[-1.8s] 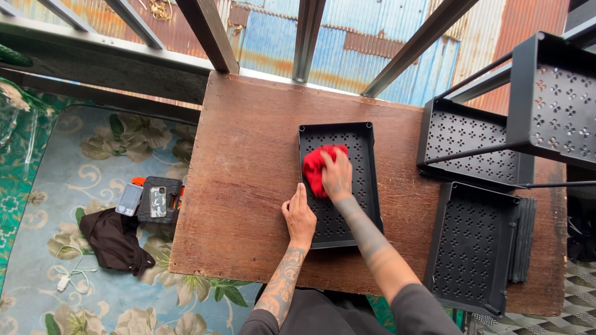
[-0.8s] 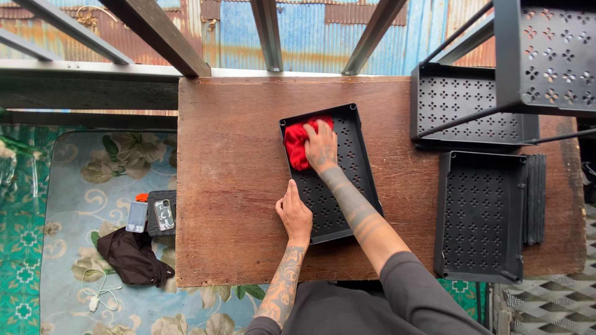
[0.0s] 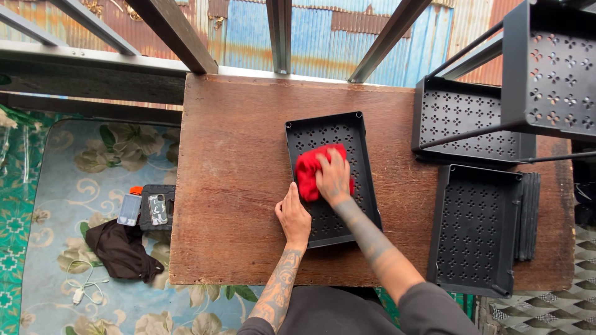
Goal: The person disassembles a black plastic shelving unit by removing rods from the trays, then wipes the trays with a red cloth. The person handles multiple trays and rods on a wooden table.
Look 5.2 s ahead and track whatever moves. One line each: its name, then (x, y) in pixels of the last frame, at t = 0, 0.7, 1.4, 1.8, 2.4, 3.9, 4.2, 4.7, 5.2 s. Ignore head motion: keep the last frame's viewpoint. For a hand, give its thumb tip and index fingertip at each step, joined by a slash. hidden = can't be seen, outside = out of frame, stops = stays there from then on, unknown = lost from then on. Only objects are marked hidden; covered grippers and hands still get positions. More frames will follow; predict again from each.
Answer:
red cloth: (321, 170) (333, 216) (326, 192) (332, 187) (335, 208) (330, 145) (337, 185) (334, 166) (337, 207)
right hand: (320, 171)/(319, 156) (336, 225)/(333, 208) (328, 201)/(326, 183) (335, 188)/(333, 173) (329, 222)/(325, 202) (332, 145)/(340, 127) (342, 188)/(347, 175) (334, 167)/(340, 148) (335, 216)/(335, 194)

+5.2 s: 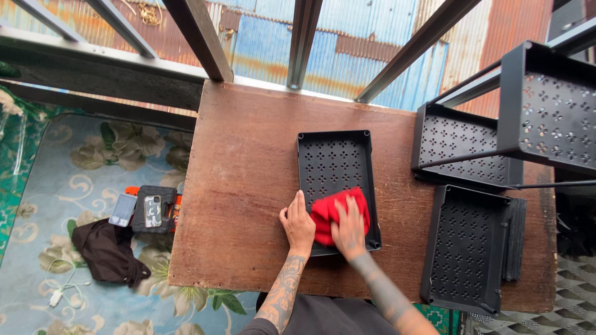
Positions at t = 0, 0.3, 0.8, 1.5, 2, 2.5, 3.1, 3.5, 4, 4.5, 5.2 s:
red cloth: (338, 215) (337, 206) (330, 177) (326, 160) (341, 226) (324, 162) (336, 223) (320, 157) (336, 232) (320, 154) (341, 139)
right hand: (335, 224)/(337, 202) (336, 207)/(335, 190) (324, 185)/(323, 167) (314, 161)/(313, 142) (331, 240)/(327, 224) (313, 156)/(310, 143) (327, 229)/(323, 215) (310, 151)/(310, 136) (326, 241)/(324, 226) (315, 149)/(312, 136) (353, 133)/(345, 122)

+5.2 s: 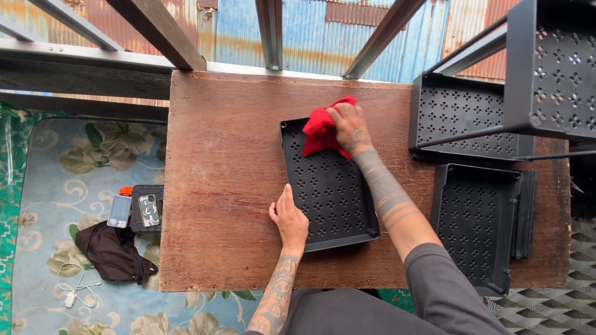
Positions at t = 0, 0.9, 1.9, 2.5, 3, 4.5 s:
black perforated plastic tray: (329, 181) (322, 209) (322, 209) (321, 207) (321, 206) (307, 212)
red cloth: (326, 129) (262, 177) (295, 178) (278, 176) (344, 180) (346, 177)
left hand: (294, 207)/(287, 185) (261, 197)/(252, 180) (259, 193)/(255, 180) (257, 194)/(254, 181) (258, 199)/(255, 187) (262, 204)/(264, 193)
right hand: (338, 122)/(328, 110) (273, 172)/(259, 162) (310, 176)/(301, 163) (295, 173)/(280, 158) (365, 175)/(354, 161) (370, 178)/(367, 164)

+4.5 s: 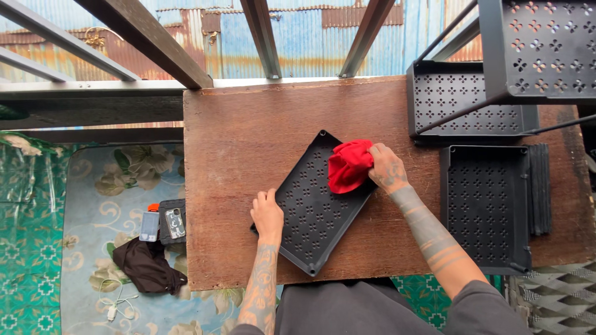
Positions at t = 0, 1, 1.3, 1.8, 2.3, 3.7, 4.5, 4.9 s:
black perforated plastic tray: (317, 203) (323, 210) (325, 203) (325, 203) (331, 203) (328, 210) (303, 204) (300, 206)
red cloth: (350, 166) (355, 170) (334, 169) (294, 163) (341, 181) (362, 193) (311, 148) (320, 153)
left hand: (273, 201)/(274, 190) (294, 161)/(295, 144) (277, 178)/(268, 164) (274, 165)/(268, 151) (278, 160)/(276, 147) (274, 167)/(273, 155) (292, 165)/(288, 156) (293, 157)/(295, 147)
right hand: (374, 164)/(369, 151) (367, 170)/(369, 150) (347, 167)/(355, 153) (309, 157)/(294, 142) (362, 179)/(349, 161) (384, 198)/(382, 176) (328, 139)/(314, 124) (341, 158)/(336, 132)

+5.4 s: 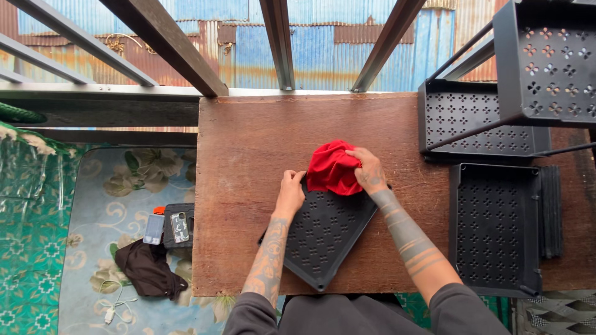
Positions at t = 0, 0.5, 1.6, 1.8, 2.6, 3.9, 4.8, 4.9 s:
black perforated plastic tray: (322, 224) (324, 229) (324, 229) (325, 230) (343, 225) stops
red cloth: (334, 168) (336, 214) (348, 241) (357, 241) (309, 171) (375, 165) (349, 162) (371, 164)
left hand: (299, 184)/(303, 171) (336, 201)/(335, 182) (310, 218)/(302, 195) (292, 206)/(291, 196) (312, 189)/(309, 175) (310, 189)/(308, 173) (308, 191)/(302, 174) (308, 191)/(302, 174)
right hand: (361, 167)/(348, 150) (348, 217)/(340, 203) (351, 239)/(356, 225) (359, 237)/(362, 222) (309, 186)/(299, 172) (372, 173)/(374, 165) (352, 174)/(351, 162) (370, 175)/(373, 164)

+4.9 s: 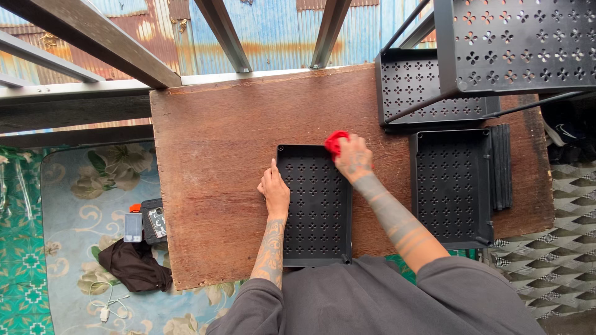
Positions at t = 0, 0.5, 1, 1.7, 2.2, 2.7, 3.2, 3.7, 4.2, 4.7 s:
black perforated plastic tray: (315, 206) (318, 200) (319, 186) (316, 191) (316, 194) (316, 193) (318, 196) (318, 201) (302, 204) (302, 205)
red cloth: (339, 144) (341, 157) (281, 146) (340, 145) (247, 167) (311, 153) (360, 149) (295, 132) (281, 142) (330, 147)
left hand: (280, 176)/(272, 160) (279, 182)/(267, 168) (261, 187)/(241, 176) (251, 174)/(246, 158) (254, 174)/(244, 165) (253, 176)/(249, 167) (255, 183)/(249, 171) (284, 189)/(275, 181) (266, 167)/(262, 153) (264, 169)/(259, 155)
right hand: (338, 155)/(341, 143) (339, 161)/(348, 149) (286, 155)/(277, 142) (343, 153)/(339, 144) (256, 178)/(242, 165) (318, 163)/(309, 150) (360, 161)/(364, 141) (303, 137)/(292, 128) (294, 148)/(280, 135) (329, 153)/(336, 137)

